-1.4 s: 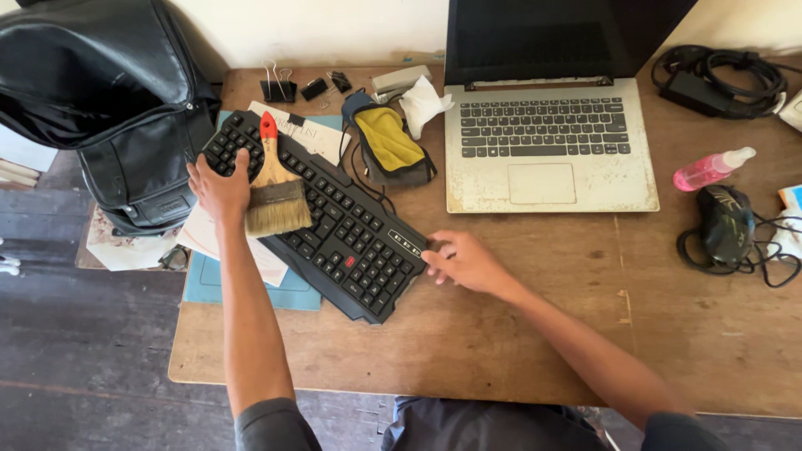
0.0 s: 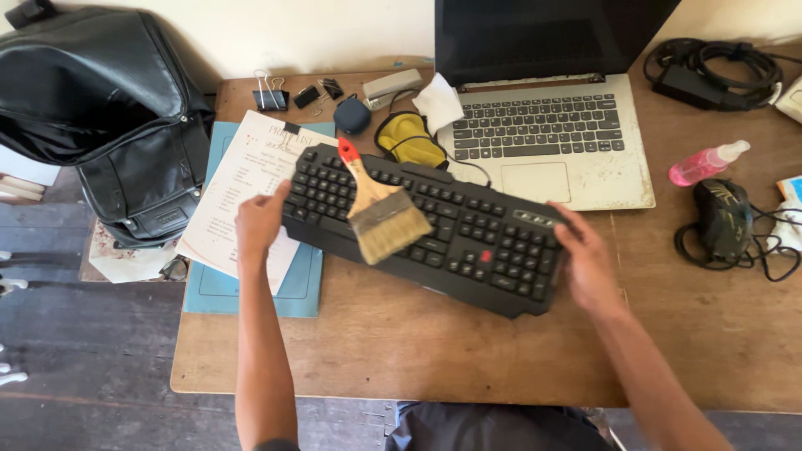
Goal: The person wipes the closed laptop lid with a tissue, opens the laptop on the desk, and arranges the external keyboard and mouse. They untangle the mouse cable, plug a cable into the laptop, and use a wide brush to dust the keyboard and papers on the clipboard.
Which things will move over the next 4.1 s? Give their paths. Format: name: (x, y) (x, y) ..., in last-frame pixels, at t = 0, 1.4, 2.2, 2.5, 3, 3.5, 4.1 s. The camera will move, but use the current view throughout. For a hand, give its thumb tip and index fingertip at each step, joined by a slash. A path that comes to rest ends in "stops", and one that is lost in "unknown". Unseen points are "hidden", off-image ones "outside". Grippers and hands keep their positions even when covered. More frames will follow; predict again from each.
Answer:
black external keyboard: (422, 229) (539, 275) (549, 271) stops
wide brush with red-tipped handle: (378, 207) (509, 278) stops
yellow and grey cloth: (411, 140) (411, 140) (418, 138) (413, 126) (602, 101) (782, 154) outside
left hand: (287, 184)/(274, 201) (392, 256)/(378, 271) (402, 151)/(388, 137) (382, 130)/(375, 122) (559, 109)/(558, 89) (729, 172)/(707, 102) (714, 163)/(727, 141)
right hand: (555, 228)/(549, 206) (665, 219)/(675, 205) (487, 192)/(486, 170) (492, 186)/(489, 164) (574, 167)/(555, 129) outside/(770, 135) (794, 183)/outside

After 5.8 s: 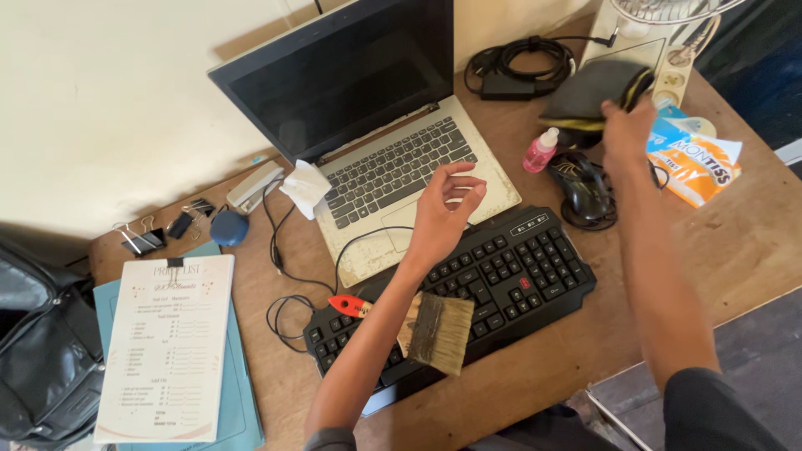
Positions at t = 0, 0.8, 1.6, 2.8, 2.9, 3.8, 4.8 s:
yellow and grey cloth: (598, 98) (562, 106) (565, 120) stops
black wired mouse: (581, 185) (581, 185) (583, 194) (700, 166) (709, 162) (559, 216) (514, 195)
black mouse cable with USB plug: (654, 178) (654, 178) (654, 178) (581, 217) (582, 216) (509, 212) (462, 207)
left hand: (481, 190)/(471, 167) (490, 196)/(482, 174) (509, 220)/(502, 196) (544, 191)/(527, 192) (537, 190)/(517, 199) (483, 237)/(505, 165) (382, 217)/(378, 216)
right hand: (604, 104)/(620, 88) (578, 124)/(606, 92) (570, 195)/(591, 161) (751, 172)/(683, 144) (760, 173)/(698, 140) (592, 209)/(517, 193) (542, 183)/(479, 181)

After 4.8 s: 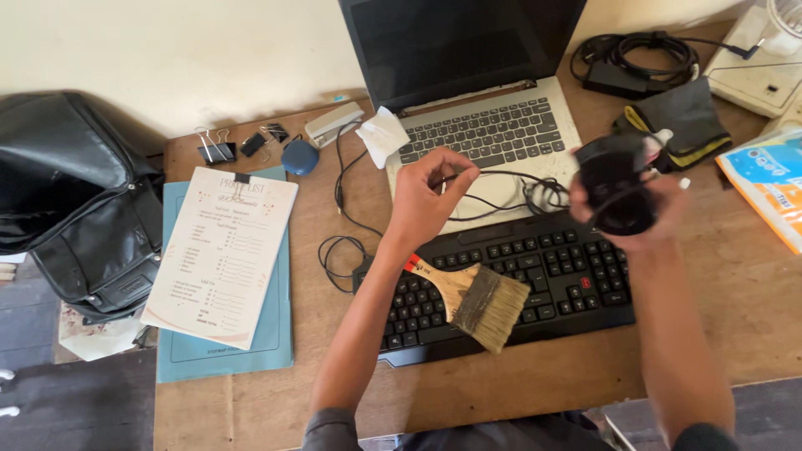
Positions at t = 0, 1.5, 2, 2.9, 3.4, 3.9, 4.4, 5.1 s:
black wired mouse: (617, 183) (519, 183) (520, 159) (682, 83) (571, 136) (532, 160) (585, 145) (605, 121)
black mouse cable with USB plug: (533, 192) (472, 205) (477, 197) (523, 107) (387, 166) (484, 195) (525, 173) (531, 152)
left hand: (476, 173)/(471, 171) (466, 182)/(447, 158) (463, 171)/(451, 142) (417, 162)/(415, 161) (323, 172)/(326, 162) (464, 188)/(463, 181) (479, 216)/(459, 155) (530, 259)/(562, 216)
right hand: (659, 175)/(582, 160) (550, 185)/(472, 189) (556, 161)/(497, 157) (749, 90)/(663, 65) (599, 152)/(533, 117) (553, 182)/(493, 136) (640, 157)/(555, 148) (678, 133)/(580, 116)

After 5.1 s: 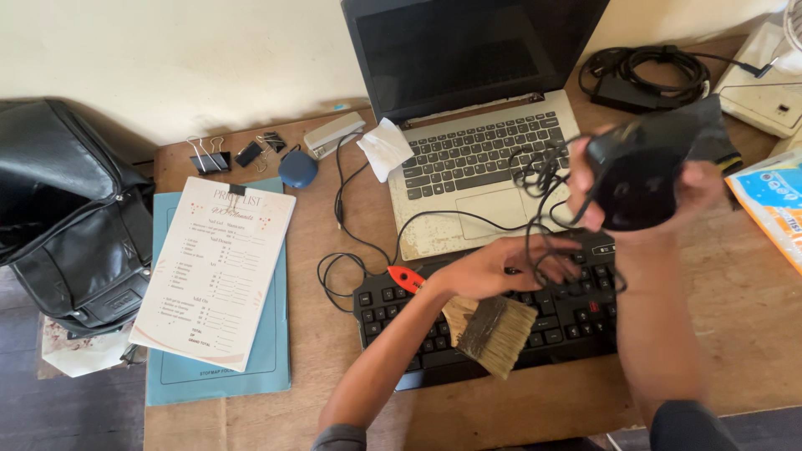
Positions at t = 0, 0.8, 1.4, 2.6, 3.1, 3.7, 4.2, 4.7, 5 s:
black wired mouse: (639, 170) (678, 141) (667, 149) (684, 142) (639, 155) (566, 165) (622, 210) (685, 251) (685, 255)
black mouse cable with USB plug: (541, 175) (580, 143) (573, 145) (559, 154) (532, 147) (478, 150) (423, 197) (449, 193) (451, 197)
left hand: (539, 286)/(573, 243) (495, 236)/(496, 230) (549, 208)/(533, 145) (596, 196)/(597, 194) (544, 162)/(544, 154) (427, 162)/(424, 157) (390, 179)/(389, 176) (421, 190)/(418, 187) (430, 196)/(424, 191)
right hand: (701, 168)/(597, 145) (735, 144)/(639, 115) (725, 148)/(616, 128) (739, 142)/(641, 123) (640, 152)/(597, 147) (547, 186)/(551, 141) (602, 225)/(630, 178) (662, 267)/(705, 231) (662, 266)/(709, 230)

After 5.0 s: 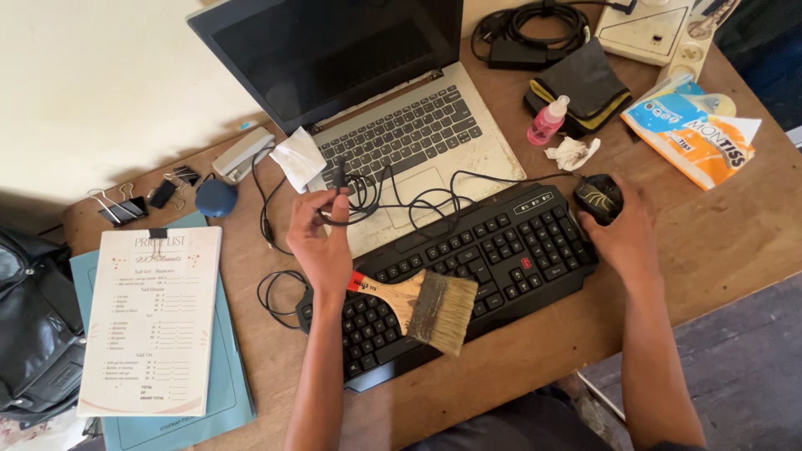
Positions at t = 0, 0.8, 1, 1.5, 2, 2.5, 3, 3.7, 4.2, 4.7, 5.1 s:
black wired mouse: (599, 199) (610, 215) stops
black mouse cable with USB plug: (367, 194) (371, 215) (373, 202) (348, 209) (334, 240) (369, 214) (365, 217) stops
left hand: (345, 198)/(339, 194) (376, 231)/(371, 206) (339, 219)/(318, 185) (253, 209)/(238, 179) (123, 242)/(92, 227) (230, 227)/(228, 211) (303, 216)/(296, 207) (303, 206)/(299, 193) (304, 205)/(301, 192) stops
right hand: (585, 213)/(617, 170) (344, 162)/(340, 174) (347, 173)/(338, 178) (341, 240)/(331, 240) (375, 251)/(378, 256) (360, 300)/(350, 275) (376, 206)/(371, 185) (445, 124)/(455, 98) (452, 120)/(470, 102) stops

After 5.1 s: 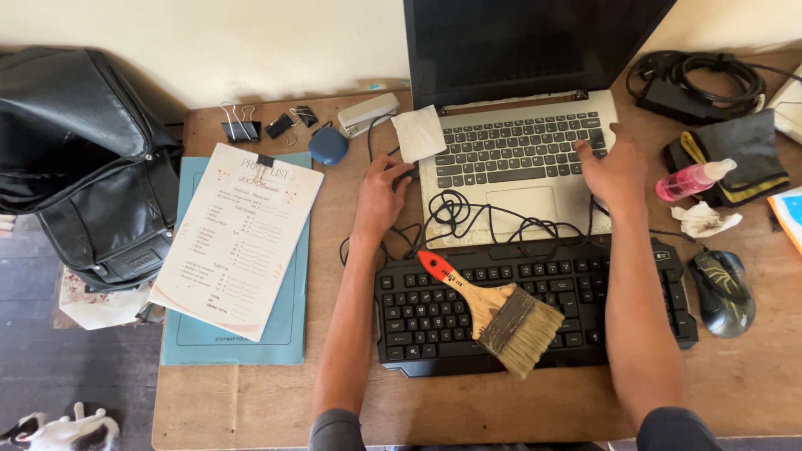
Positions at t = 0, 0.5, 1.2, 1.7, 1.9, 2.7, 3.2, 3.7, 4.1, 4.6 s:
black mouse cable with USB plug: (454, 213) (464, 222) (456, 222) (455, 221) (451, 220) (434, 225) (416, 225) (433, 223) (442, 228) (436, 242)
left hand: (407, 180)/(411, 166) (465, 220)/(454, 184) (488, 269)/(482, 241) (510, 272)/(510, 242) (516, 271)/(517, 233) (453, 268)/(449, 258) (391, 252)/(390, 254) (447, 242)/(434, 214) (456, 243)/(441, 229) (421, 244)/(413, 239)
right hand: (578, 144)/(609, 127) (570, 178)/(582, 159) (562, 247)/(575, 216) (562, 259)/(578, 218) (560, 264)/(568, 224) (570, 259)/(580, 228) (556, 255)/(563, 245) (541, 248)/(550, 237) (538, 248)/(539, 235) (486, 254)/(485, 234)

